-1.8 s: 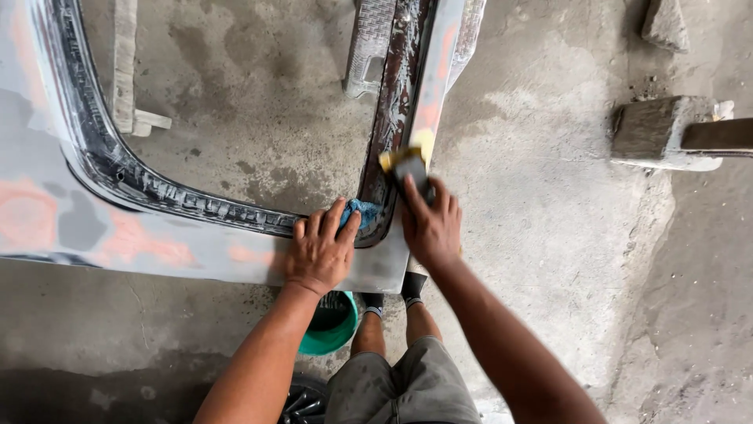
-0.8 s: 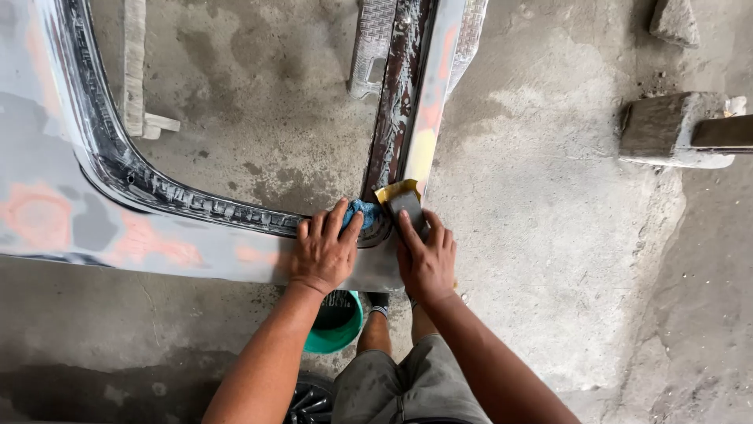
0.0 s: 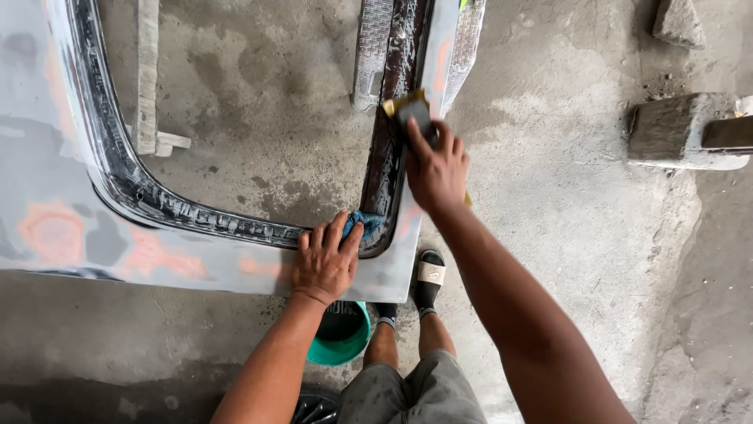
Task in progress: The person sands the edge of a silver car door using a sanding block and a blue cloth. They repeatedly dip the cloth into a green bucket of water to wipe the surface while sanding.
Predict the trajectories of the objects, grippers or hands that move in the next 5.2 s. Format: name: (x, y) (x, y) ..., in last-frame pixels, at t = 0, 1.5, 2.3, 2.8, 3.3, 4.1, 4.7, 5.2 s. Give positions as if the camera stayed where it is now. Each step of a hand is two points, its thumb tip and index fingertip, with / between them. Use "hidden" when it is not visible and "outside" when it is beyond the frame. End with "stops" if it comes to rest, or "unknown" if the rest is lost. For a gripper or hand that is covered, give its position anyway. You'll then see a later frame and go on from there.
gray sanding block with yellow sandpaper: (418, 125) (416, 232) (416, 127) (413, 175) (418, 224) (431, 114) (474, 219) (487, 193)
blue cloth: (364, 227) (364, 229) (364, 224) (363, 226) (361, 225) (361, 228) (396, 211) (429, 74)
left hand: (353, 250)/(359, 222) (355, 249)/(360, 222) (354, 250)/(361, 223) (355, 247)/(360, 222) (354, 248)/(359, 222) (353, 246)/(358, 220) (403, 243)/(403, 213) (437, 98)/(436, 64)
right hand: (413, 153)/(410, 120) (407, 252)/(409, 225) (415, 158)/(408, 124) (410, 201)/(407, 172) (407, 253)/(414, 223) (426, 142)/(425, 112) (466, 212)/(476, 178) (477, 188)/(481, 156)

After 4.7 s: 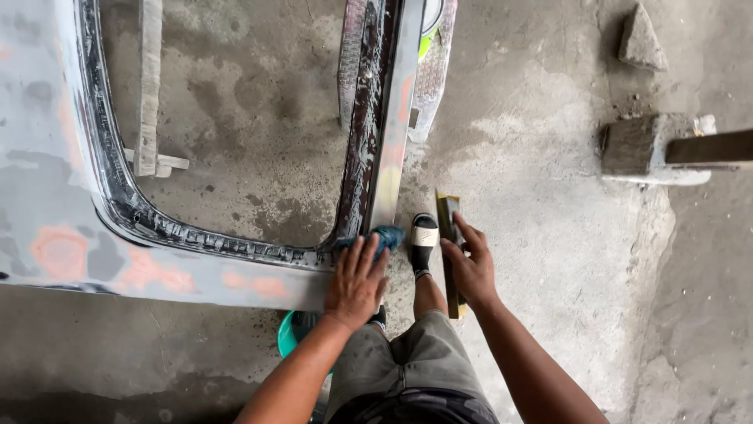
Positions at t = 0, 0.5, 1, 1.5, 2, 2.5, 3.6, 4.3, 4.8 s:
gray sanding block with yellow sandpaper: (449, 252) (463, 228) (460, 223) (424, 305) (410, 362) (414, 415) outside (330, 375) (323, 347)
blue cloth: (379, 241) (414, 121) (391, 239) (304, 297) (311, 383) outside outside (285, 388) (303, 351)
left hand: (384, 271)/(385, 243) (420, 143)/(420, 113) (388, 261)/(412, 242) (307, 315)/(310, 296) (318, 374)/(292, 360) outside/(316, 416) outside (294, 389)/(288, 396) (307, 354)/(292, 352)
right hand: (442, 245)/(452, 215) (454, 223)/(459, 195) (452, 212)/(458, 185) (420, 292)/(425, 258) (403, 352)/(397, 317) (400, 410)/(386, 378) outside (323, 367)/(319, 360) (313, 342)/(313, 331)

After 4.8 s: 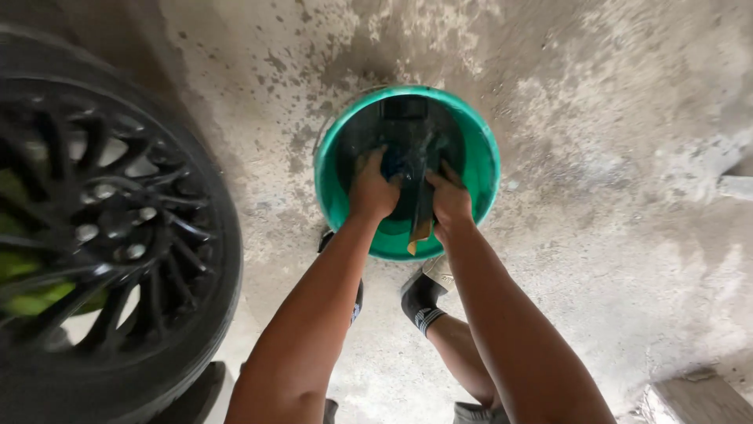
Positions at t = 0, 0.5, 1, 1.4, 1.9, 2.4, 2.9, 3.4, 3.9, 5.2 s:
gray sanding block with yellow sandpaper: (424, 198) (422, 220) (413, 209) (443, 233) hidden hidden hidden hidden hidden hidden
blue cloth: (399, 164) (404, 211) (397, 184) (441, 326) hidden hidden hidden hidden hidden hidden
left hand: (398, 175)/(384, 145) (419, 226)/(403, 219) (387, 173)/(379, 171) (478, 326)/(454, 305) unknown
right hand: (429, 172)/(436, 159) (426, 191)/(409, 190) (427, 179)/(419, 181) (465, 244)/(444, 249) unknown

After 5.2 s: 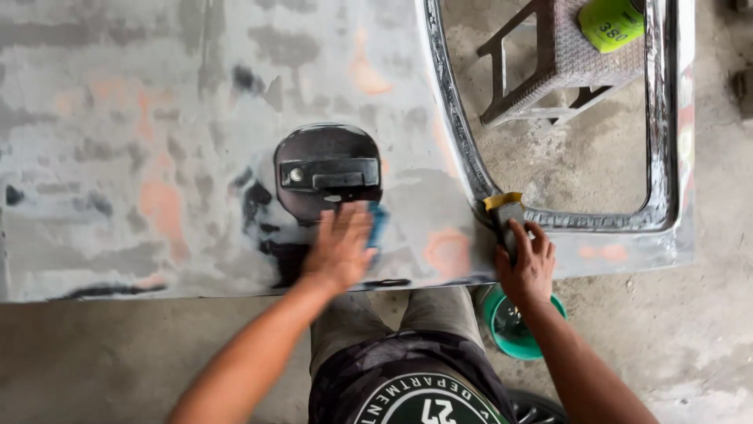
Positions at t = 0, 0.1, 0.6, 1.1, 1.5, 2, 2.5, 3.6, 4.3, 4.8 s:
gray sanding block with yellow sandpaper: (508, 226) (516, 225) (415, 232) (352, 250) (329, 240) (329, 248) (324, 254) (328, 277) (362, 282) (483, 271)
blue cloth: (369, 224) (299, 230) (374, 238) (346, 276) (346, 276) (362, 290) (551, 265) (451, 236) (515, 283) (594, 274)
left hand: (375, 250)/(368, 212) (309, 250)/(296, 212) (381, 262)/(383, 219) (327, 314)/(330, 241) (300, 298)/(310, 235) (316, 286)/(324, 239) (319, 278)/(324, 247) (316, 298)/(331, 272) (343, 293)/(374, 284) (457, 284)/(489, 276)
right hand: (500, 253)/(512, 222) (500, 250)/(515, 221) (403, 235)/(427, 212) (345, 236)/(393, 236) (326, 229)/(363, 234) (327, 285)/(356, 267) (503, 256)/(535, 244) (420, 273)/(435, 239) (473, 277)/(499, 270) (543, 263)/(564, 256)

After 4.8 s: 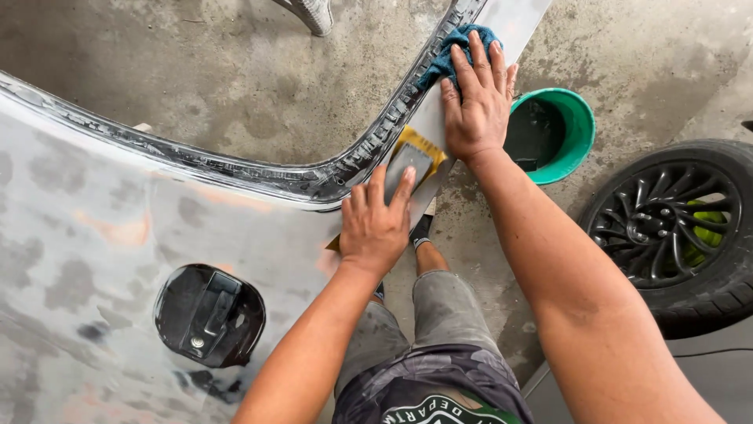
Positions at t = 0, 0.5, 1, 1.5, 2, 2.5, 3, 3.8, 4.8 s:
gray sanding block with yellow sandpaper: (404, 172) (385, 240) (364, 259) (385, 223) (403, 160) (401, 149) (395, 177) (359, 190) (284, 305)
blue cloth: (460, 53) (464, 71) (449, 85) (447, 94) (440, 96) (442, 100) (446, 100) (433, 106) (306, 325)
left hand: (402, 209)/(410, 172) (387, 267)/(391, 236) (367, 281)/(373, 247) (385, 254)/(392, 219) (401, 192)/(408, 156) (399, 181)/(404, 144) (395, 203)/(403, 169) (365, 220)/(365, 182) (297, 327)/(287, 295)
right hand: (445, 83)/(453, 46) (441, 101)/(455, 62) (443, 114)/(446, 80) (451, 120)/(439, 91) (447, 121)/(434, 94) (447, 125)/(434, 96) (448, 124)/(437, 96) (438, 126)/(433, 93) (357, 298)/(329, 272)

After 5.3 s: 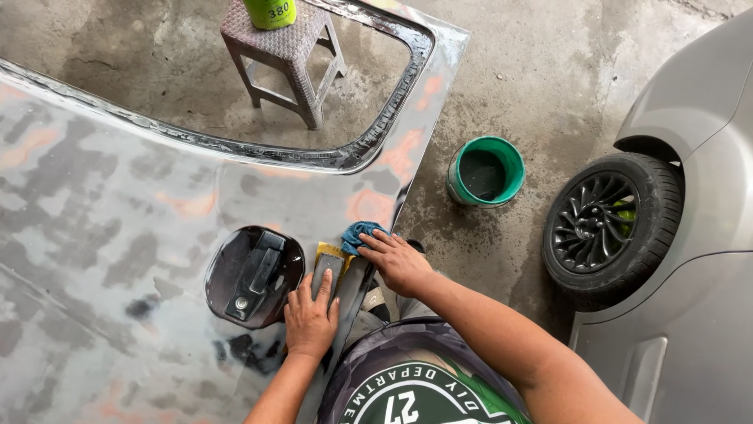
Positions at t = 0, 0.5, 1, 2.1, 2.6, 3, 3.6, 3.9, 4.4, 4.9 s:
gray sanding block with yellow sandpaper: (324, 280) (324, 280) (325, 280) (329, 282) (328, 281) (332, 274) (378, 180) (385, 153) (379, 178) (323, 277)
blue cloth: (362, 238) (363, 238) (365, 240) (363, 209) (342, 222) (342, 224) (400, 109) (407, 60) (402, 95) (359, 204)
left hand: (336, 302)/(327, 271) (335, 301)/(327, 270) (335, 301)/(327, 270) (338, 304)/(331, 274) (339, 302)/(330, 270) (341, 295)/(334, 265) (383, 199)/(380, 169) (390, 176)/(388, 144) (387, 197)/(382, 168) (335, 299)/(324, 269)
right hand: (380, 265)/(359, 248) (378, 267)/(360, 249) (377, 265)/(367, 251) (384, 207)/(394, 178) (348, 254)/(339, 224) (358, 248)/(341, 226) (406, 122)/(404, 98) (415, 68)/(415, 50) (391, 118)/(392, 98) (352, 236)/(351, 206)

